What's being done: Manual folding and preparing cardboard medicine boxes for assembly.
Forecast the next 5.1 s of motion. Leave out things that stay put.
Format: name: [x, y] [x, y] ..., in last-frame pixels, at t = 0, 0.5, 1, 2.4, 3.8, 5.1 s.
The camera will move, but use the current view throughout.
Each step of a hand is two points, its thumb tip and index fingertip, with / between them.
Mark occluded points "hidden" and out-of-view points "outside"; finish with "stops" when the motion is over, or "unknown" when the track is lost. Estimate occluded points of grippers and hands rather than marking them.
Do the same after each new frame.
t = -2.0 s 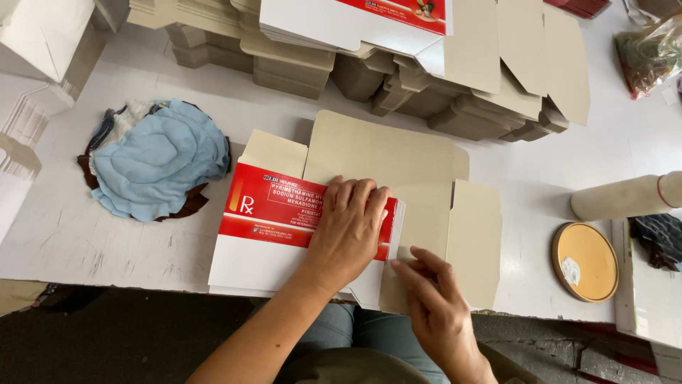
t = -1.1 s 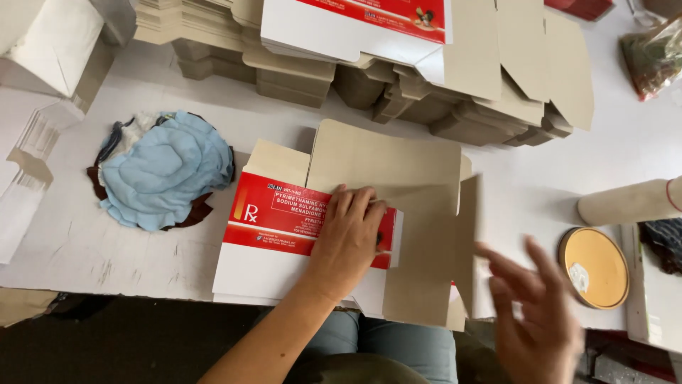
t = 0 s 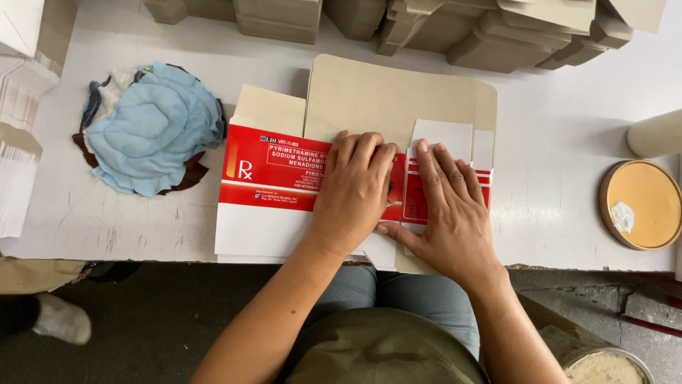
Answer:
light blue cloth pad: [151, 130] [151, 130] [151, 130] [178, 124] [348, 236] [170, 130]
red and white flat medicine carton: [362, 165] [363, 165] [360, 166] [379, 181] [377, 179] [367, 162]
left hand: [389, 167]/[393, 147] [392, 161]/[389, 142] [391, 160]/[389, 143] [186, 114]/[156, 91] [406, 262]/[401, 204] [316, 156]/[315, 119]
right hand: [375, 229]/[424, 147] [375, 228]/[425, 146] [376, 226]/[424, 146] [431, 203]/[444, 153] [432, 194]/[454, 143] [377, 228]/[441, 138]

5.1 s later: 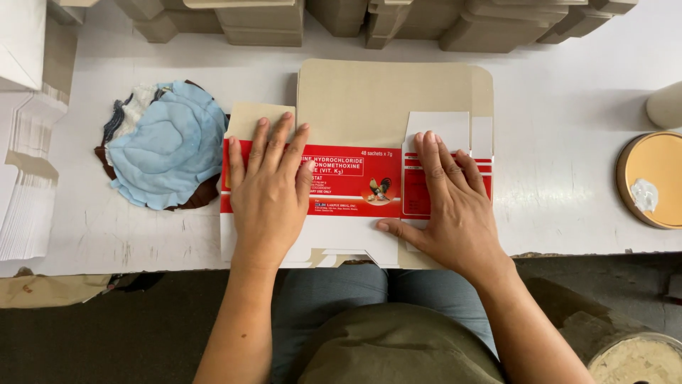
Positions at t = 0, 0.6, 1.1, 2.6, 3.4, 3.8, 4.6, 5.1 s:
red and white flat medicine carton: [360, 165] [352, 185] [348, 188] hidden hidden hidden hidden hidden
red and white flat medicine carton: outside outside outside [365, 159] [373, 162] [351, 179] [349, 177] [364, 179]
left hand: [309, 164]/[303, 126] [413, 228]/[404, 169] [413, 230]/[403, 170] [311, 159]/[289, 134] [329, 180]/[303, 132] [395, 171]/[396, 143] [397, 170]/[389, 147] [396, 168]/[389, 146]
right hand: [376, 232]/[434, 135] [421, 73]/outside outside [379, 230]/[410, 152] [382, 240]/[411, 156] [428, 236]/[472, 179] [616, 223]/[656, 207] [475, 209]/[488, 170]

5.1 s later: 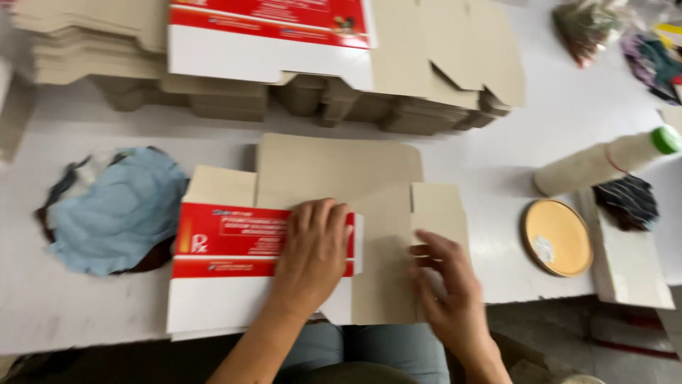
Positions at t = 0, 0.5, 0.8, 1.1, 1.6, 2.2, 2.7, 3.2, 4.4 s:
red and white flat medicine carton: [320, 235] [316, 233] [319, 233] [320, 233] [320, 233] [319, 237] [313, 238] [306, 231] [311, 223]
left hand: [350, 228]/[343, 207] [338, 234]/[342, 208] [340, 232]/[342, 208] [341, 232]/[343, 209] [340, 234]/[343, 210] [336, 236]/[340, 206] [335, 236]/[339, 211] [330, 234]/[338, 210] [302, 247]/[265, 203]
right hand: [420, 265]/[428, 230] [373, 242]/[356, 216] [377, 253]/[356, 229] [383, 299]/[357, 277] [381, 297]/[358, 274] [386, 268]/[365, 241] [431, 249]/[442, 220] [374, 248]/[374, 213] [328, 287]/[368, 194]

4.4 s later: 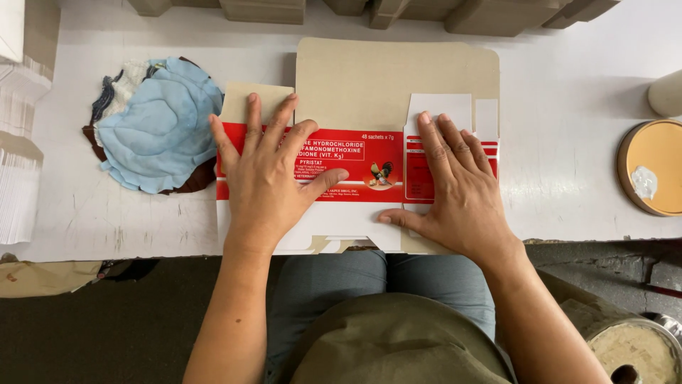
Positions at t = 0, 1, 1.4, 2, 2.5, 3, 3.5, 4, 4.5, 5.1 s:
red and white flat medicine carton: [360, 153] [356, 169] [353, 166] [354, 163] hidden hidden hidden [219, 185] stops
red and white flat medicine carton: outside outside outside outside [377, 178] [377, 171] [376, 173] [375, 180] [372, 178] [371, 174]
left hand: [349, 179]/[309, 131] [415, 186]/[406, 132] [403, 203]/[391, 173] [405, 195]/[399, 145] [404, 193]/[393, 147] [184, 123]/[174, 85] [310, 166]/[285, 122] [310, 179]/[329, 132] [391, 167]/[384, 144] [393, 163]/[384, 145]
right hand: [377, 223]/[429, 117] [424, 184]/[427, 133] [423, 183]/[430, 131] outside [392, 288]/[393, 249] [387, 217]/[423, 130] [385, 231]/[419, 133] [380, 233]/[416, 139] [569, 200]/[645, 177] [587, 216]/[611, 205]

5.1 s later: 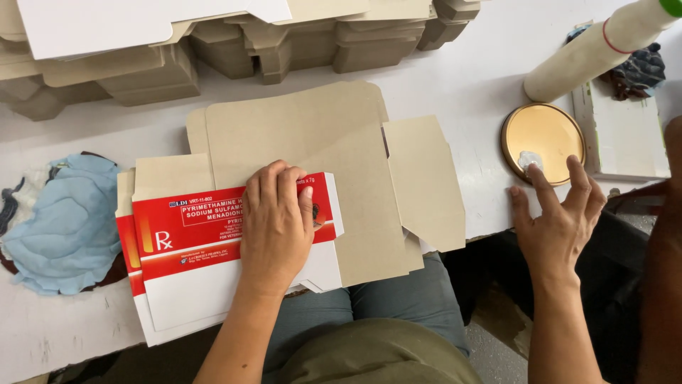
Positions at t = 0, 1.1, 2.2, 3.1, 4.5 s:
left hand: [311, 190]/[299, 174] [317, 196]/[306, 174] [317, 197]/[307, 175] [315, 195]/[305, 174] [305, 204]/[302, 181]
right hand: [515, 193]/[533, 179] [329, 230]/[331, 185] [330, 239]/[333, 187] [345, 293]/[342, 242] [390, 232]/[401, 164]

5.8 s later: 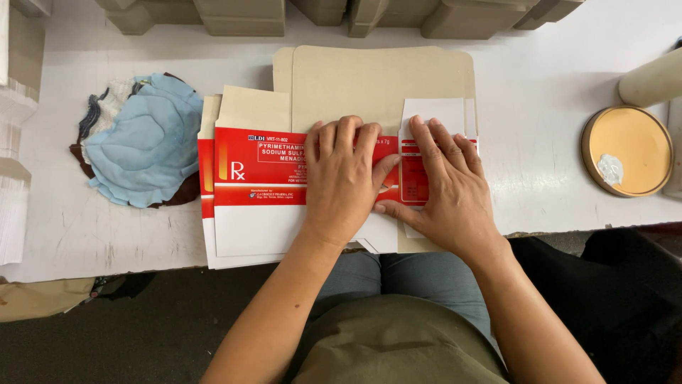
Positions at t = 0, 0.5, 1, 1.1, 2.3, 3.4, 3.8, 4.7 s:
red and white flat medicine carton: [352, 155] [353, 156] [352, 158] [353, 158] [353, 177] hidden hidden hidden
red and white flat medicine carton: hidden hidden hidden hidden outside [355, 168] [324, 176] [330, 154]
left hand: [399, 158]/[374, 132] [400, 157]/[375, 134] [399, 157]/[375, 132] [399, 157]/[375, 133] [394, 218]/[393, 168] [300, 195]/[297, 166] [246, 151]/[242, 118] [306, 177]/[280, 126]
right hand: [373, 213]/[420, 123] [373, 213]/[421, 124] [374, 214]/[422, 124] [373, 212]/[422, 123] [416, 10]/outside [395, 192]/[417, 126] [383, 199]/[392, 130] [376, 224]/[389, 128]

